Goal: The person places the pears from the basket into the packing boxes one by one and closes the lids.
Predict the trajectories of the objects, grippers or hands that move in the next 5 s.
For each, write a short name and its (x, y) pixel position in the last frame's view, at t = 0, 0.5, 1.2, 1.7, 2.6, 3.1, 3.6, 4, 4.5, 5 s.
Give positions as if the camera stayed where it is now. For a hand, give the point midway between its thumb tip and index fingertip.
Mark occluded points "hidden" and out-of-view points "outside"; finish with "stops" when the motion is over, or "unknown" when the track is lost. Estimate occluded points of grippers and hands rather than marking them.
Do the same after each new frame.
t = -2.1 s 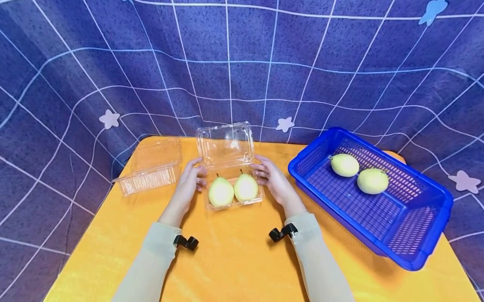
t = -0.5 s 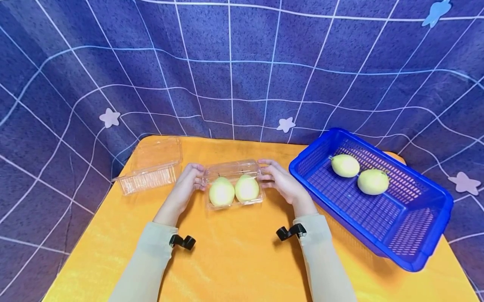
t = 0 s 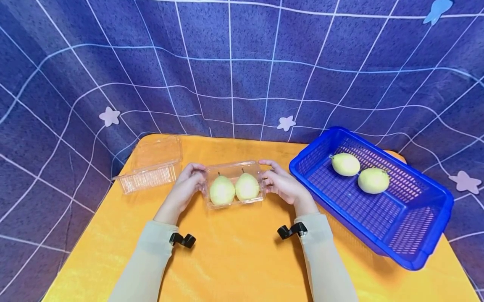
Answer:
clear plastic box with two pears: (234, 184) (236, 173) stops

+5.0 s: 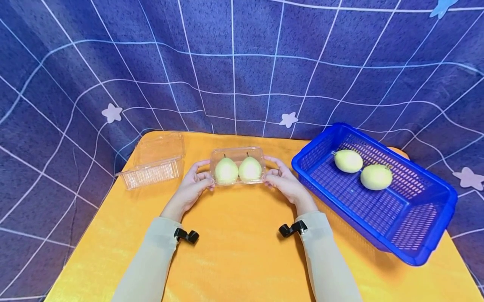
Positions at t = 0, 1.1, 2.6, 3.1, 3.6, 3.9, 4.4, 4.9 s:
clear plastic box with two pears: (237, 167) (248, 153) (258, 148) stops
left hand: (207, 171) (219, 155) (228, 149) (228, 149) (228, 149) (228, 149) (227, 150) (226, 153)
right hand: (259, 167) (267, 154) (277, 152) (278, 153) (277, 153) (278, 153) (276, 154) (273, 161)

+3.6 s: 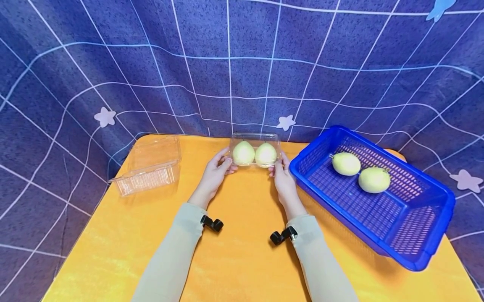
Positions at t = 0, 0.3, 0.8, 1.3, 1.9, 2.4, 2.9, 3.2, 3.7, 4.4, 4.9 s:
clear plastic clamshell box: (149, 165) (149, 165) (149, 165) (149, 165) (149, 165) (149, 165) (149, 165) (149, 165) (150, 167) (152, 172) (160, 171)
left hand: (225, 153) (225, 153) (224, 153) (223, 157) (214, 163) (180, 150) (130, 142) (122, 150) (116, 167) (122, 185) (134, 188)
right hand: (275, 156) (275, 156) (274, 157) (270, 165) (277, 184) (320, 167) (369, 154) (374, 156) (373, 169) (367, 179) (361, 182)

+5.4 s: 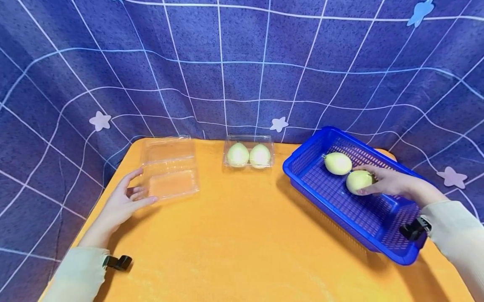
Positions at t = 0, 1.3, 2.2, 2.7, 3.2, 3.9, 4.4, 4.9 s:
clear plastic clamshell box: (169, 169) (182, 170) stops
round yellow-green pear: (360, 182) (360, 181) (359, 159) (335, 149) (310, 147) (277, 152) (246, 154) (225, 156)
left hand: (144, 182) (156, 184) stops
right hand: (351, 182) (348, 181) (345, 157) (327, 146) (304, 144) (273, 145) (242, 146) (221, 149)

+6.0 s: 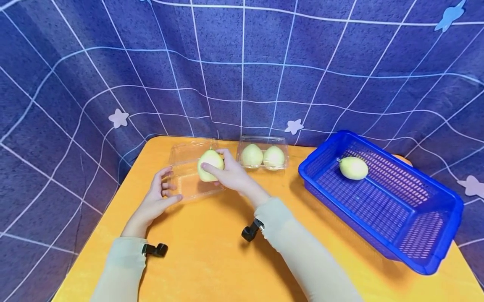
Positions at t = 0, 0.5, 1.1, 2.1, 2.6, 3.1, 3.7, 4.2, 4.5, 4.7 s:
round yellow-green pear: (211, 165) (192, 171) (189, 177) (187, 181) (187, 183) (185, 183) (191, 183) stops
right hand: (203, 158) (183, 163) (179, 171) (178, 173) (178, 178) (178, 177) (183, 179) (190, 175) (202, 171) (209, 170)

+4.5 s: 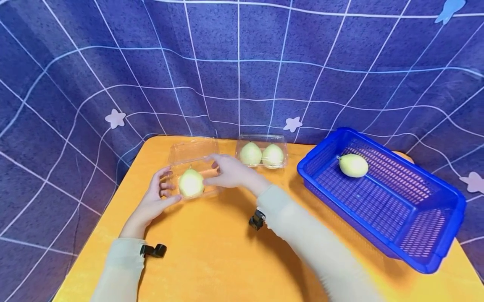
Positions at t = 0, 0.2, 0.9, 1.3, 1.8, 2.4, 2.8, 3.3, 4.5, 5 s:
right hand: (199, 171) (207, 169) (268, 148) (296, 140) (333, 142) (348, 151) (347, 157) (343, 161) (334, 166) (334, 166)

